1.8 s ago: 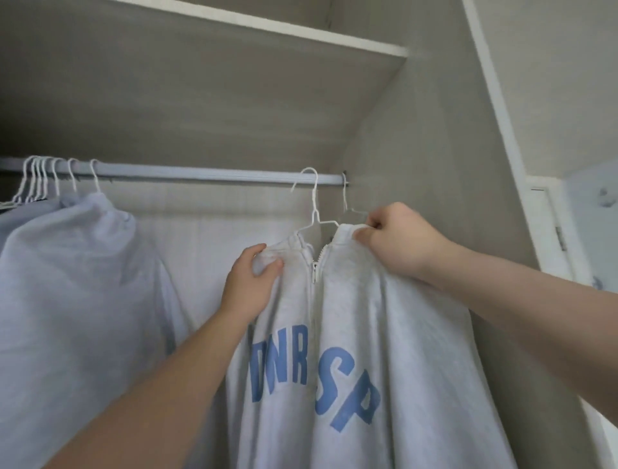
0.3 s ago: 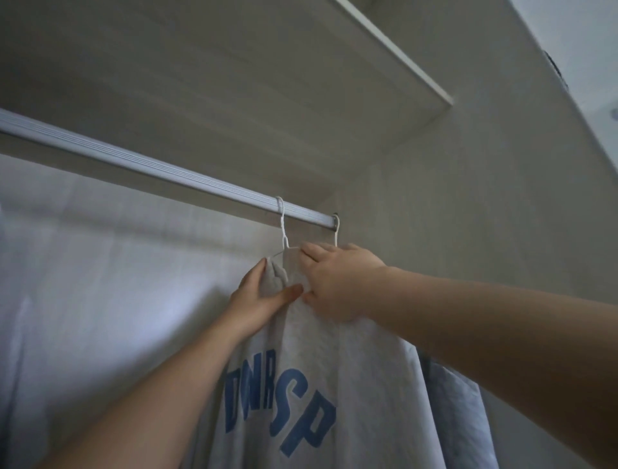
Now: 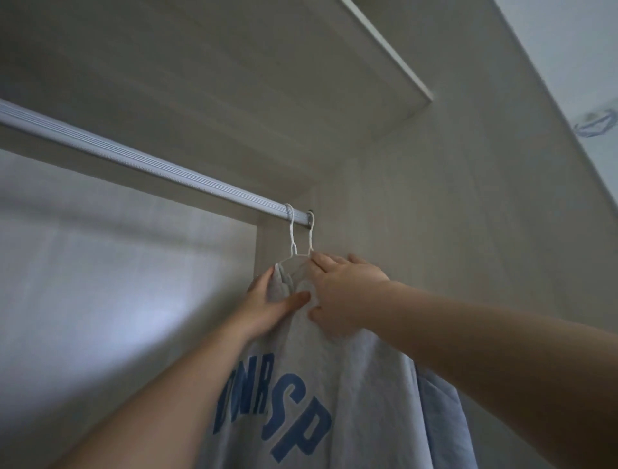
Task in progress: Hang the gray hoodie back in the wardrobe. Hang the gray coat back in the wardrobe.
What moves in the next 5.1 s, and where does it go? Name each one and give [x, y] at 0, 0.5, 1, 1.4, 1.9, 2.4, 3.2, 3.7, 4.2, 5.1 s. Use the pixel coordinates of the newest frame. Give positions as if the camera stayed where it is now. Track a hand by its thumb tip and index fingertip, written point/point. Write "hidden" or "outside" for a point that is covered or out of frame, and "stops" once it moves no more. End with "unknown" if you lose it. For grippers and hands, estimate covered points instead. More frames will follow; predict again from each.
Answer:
gray hoodie with blue letters: [314, 387] [324, 394] outside hidden hidden hidden hidden hidden hidden hidden
left hand: [313, 291]/[280, 260] [326, 297]/[299, 268] [352, 304]/[326, 260] unknown
right hand: [308, 300]/[305, 253] [315, 308]/[313, 258] [415, 361]/[401, 294] unknown

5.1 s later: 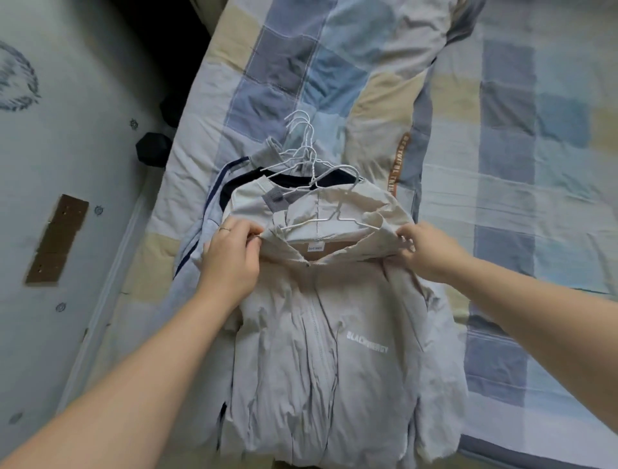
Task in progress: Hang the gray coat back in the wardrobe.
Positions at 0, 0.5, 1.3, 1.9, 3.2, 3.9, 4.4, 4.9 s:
beige-gray zip-up coat: [323, 343] [351, 435] outside hidden hidden hidden hidden hidden
left hand: [252, 239]/[260, 235] outside unknown
right hand: [402, 248]/[397, 235] [491, 367]/[498, 394] unknown

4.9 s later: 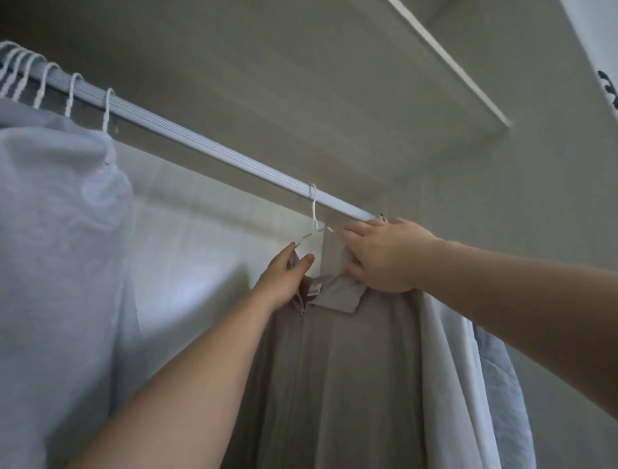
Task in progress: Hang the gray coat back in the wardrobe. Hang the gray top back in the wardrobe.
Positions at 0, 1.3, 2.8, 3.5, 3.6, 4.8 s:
beige-gray zip-up coat: [348, 382] [398, 442] hidden hidden hidden hidden
left hand: [312, 253]/[295, 240] [394, 293]/[372, 264] unknown
right hand: [342, 256]/[335, 226] [472, 331]/[469, 276] unknown

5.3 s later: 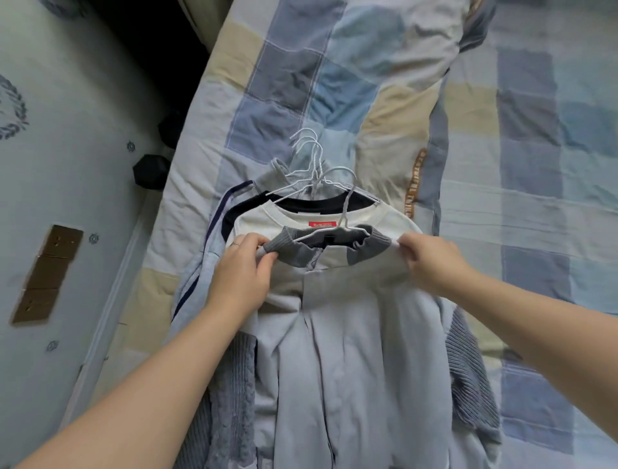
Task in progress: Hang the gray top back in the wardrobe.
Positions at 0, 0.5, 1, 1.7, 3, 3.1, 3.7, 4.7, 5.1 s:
gray top with dark ribbed collar: [343, 353] outside hidden hidden hidden hidden hidden hidden hidden
left hand: [270, 253]/[267, 248] outside unknown
right hand: [405, 248]/[401, 254] [585, 395]/[571, 396] unknown

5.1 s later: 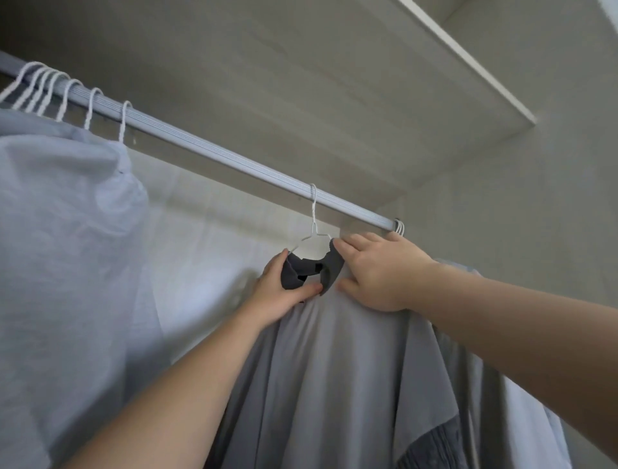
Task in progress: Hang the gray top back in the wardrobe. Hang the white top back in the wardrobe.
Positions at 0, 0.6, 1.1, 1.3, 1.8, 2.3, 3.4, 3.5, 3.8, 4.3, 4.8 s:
gray top with dark ribbed collar: [333, 382] [415, 391] [412, 410] [415, 428] outside hidden hidden hidden hidden hidden hidden
left hand: [321, 285]/[300, 250] [395, 309]/[368, 274] [406, 309]/[380, 281] [395, 300]/[377, 273] outside unknown
right hand: [333, 276]/[334, 237] [406, 306]/[408, 260] [417, 300]/[414, 259] [446, 319]/[439, 278] outside unknown

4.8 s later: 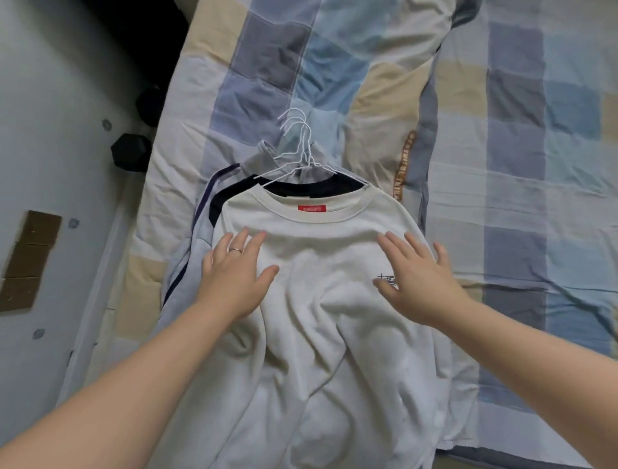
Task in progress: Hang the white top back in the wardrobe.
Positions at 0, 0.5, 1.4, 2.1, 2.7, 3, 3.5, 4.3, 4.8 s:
white sweatshirt with red label: [314, 329] [320, 318] [359, 402] outside hidden hidden hidden hidden hidden
left hand: [273, 264]/[260, 229] [253, 209]/[246, 186] [175, 415]/[176, 436] unknown
right hand: [375, 275]/[380, 233] [374, 212]/[381, 193] [540, 299]/[587, 337] unknown

